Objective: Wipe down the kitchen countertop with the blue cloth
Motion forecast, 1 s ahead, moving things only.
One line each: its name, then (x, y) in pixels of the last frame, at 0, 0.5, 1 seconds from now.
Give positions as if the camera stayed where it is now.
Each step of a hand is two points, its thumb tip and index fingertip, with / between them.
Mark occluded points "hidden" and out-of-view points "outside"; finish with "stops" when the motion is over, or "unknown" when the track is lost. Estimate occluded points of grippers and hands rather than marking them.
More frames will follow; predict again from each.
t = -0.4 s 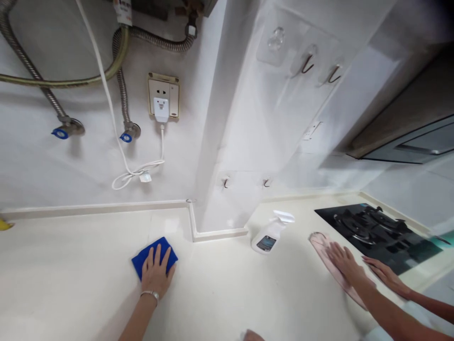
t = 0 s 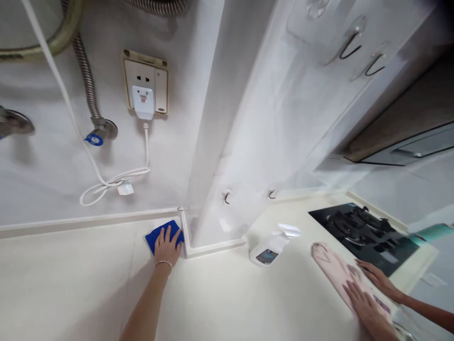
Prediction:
blue cloth: (165, 238) (166, 228) (48, 299)
left hand: (178, 242)/(179, 230) (177, 233)/(178, 223) (80, 289)/(75, 273)
right hand: (357, 304)/(354, 286) (367, 296)/(363, 281) outside

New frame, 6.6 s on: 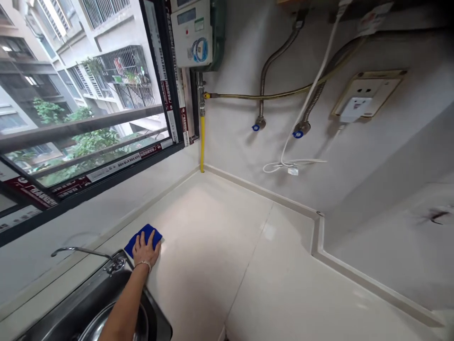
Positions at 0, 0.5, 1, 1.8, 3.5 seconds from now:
blue cloth: (143, 243) (131, 228) (168, 231) (217, 294) (233, 233)
left hand: (158, 240)/(152, 231) (149, 225)/(138, 220) (185, 237)/(176, 224) (214, 313)/(229, 297) (245, 251)/(244, 237)

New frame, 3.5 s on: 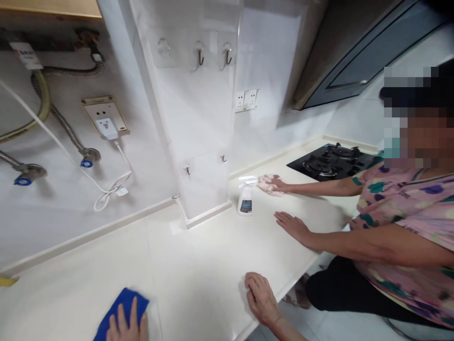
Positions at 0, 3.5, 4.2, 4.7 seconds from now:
blue cloth: (122, 317) (178, 251) (197, 296) (198, 294)
left hand: (148, 313)/(140, 298) (189, 244)/(185, 233) (209, 288)/(205, 269) (215, 299)/(211, 276)

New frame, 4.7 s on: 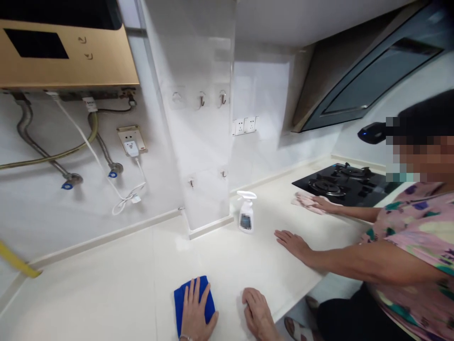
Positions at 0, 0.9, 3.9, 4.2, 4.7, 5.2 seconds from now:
blue cloth: (194, 303) (191, 300) (178, 255) (184, 279) (199, 323) (154, 323)
left hand: (211, 310)/(208, 286) (202, 305)/(205, 285) (186, 259)/(186, 245) (195, 284)/(194, 264) (207, 337)/(211, 304) (168, 329)/(168, 304)
right hand: (252, 311)/(244, 307) (254, 300)/(246, 295) unknown

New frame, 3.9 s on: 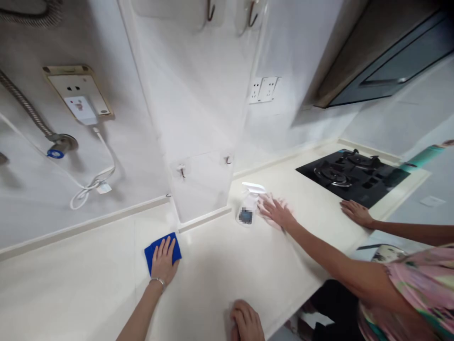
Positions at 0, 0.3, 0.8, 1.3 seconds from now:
blue cloth: (163, 253) (171, 284) (186, 340) outside
left hand: (174, 258)/(173, 240) (183, 288)/(182, 266) outside/(202, 320) outside/(150, 315)

